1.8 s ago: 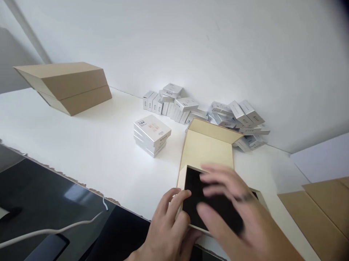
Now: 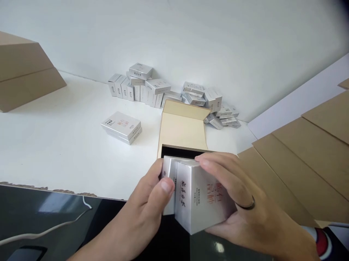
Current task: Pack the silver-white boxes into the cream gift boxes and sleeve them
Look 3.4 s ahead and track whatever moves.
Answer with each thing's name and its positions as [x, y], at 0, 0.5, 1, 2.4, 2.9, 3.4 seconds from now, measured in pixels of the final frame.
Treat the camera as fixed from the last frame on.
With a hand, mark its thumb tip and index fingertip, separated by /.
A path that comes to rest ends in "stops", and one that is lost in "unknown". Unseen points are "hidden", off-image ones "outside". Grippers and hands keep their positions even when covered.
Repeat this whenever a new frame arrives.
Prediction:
cream gift box with tan hinged lid: [185, 151] [189, 169] [190, 168] [186, 171] stops
silver-white printed box: [204, 194] [188, 166] [180, 169] [178, 177] stops
silver-white printed box: [169, 185] [167, 170] [163, 176] hidden hidden hidden
left hand: [170, 172]/[183, 163] [164, 194]/[158, 155] [166, 201]/[159, 146] [166, 203]/[162, 153] stops
right hand: [201, 205]/[202, 164] [183, 185]/[178, 149] [176, 187]/[175, 152] [123, 144]/[106, 112] [130, 134]/[114, 115] [125, 143]/[117, 108]

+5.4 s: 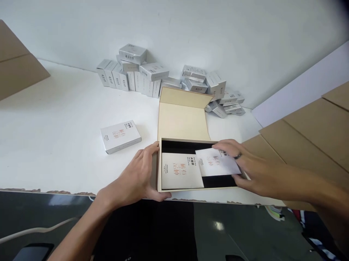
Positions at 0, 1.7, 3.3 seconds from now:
cream gift box with tan hinged lid: [196, 164] [189, 164] [191, 164]
silver-white printed box: [217, 162] [190, 175] hidden
silver-white printed box: [121, 136] [201, 145] [216, 176]
right hand: [233, 173]/[213, 152] [202, 167]/[174, 128] [212, 197]/[200, 174]

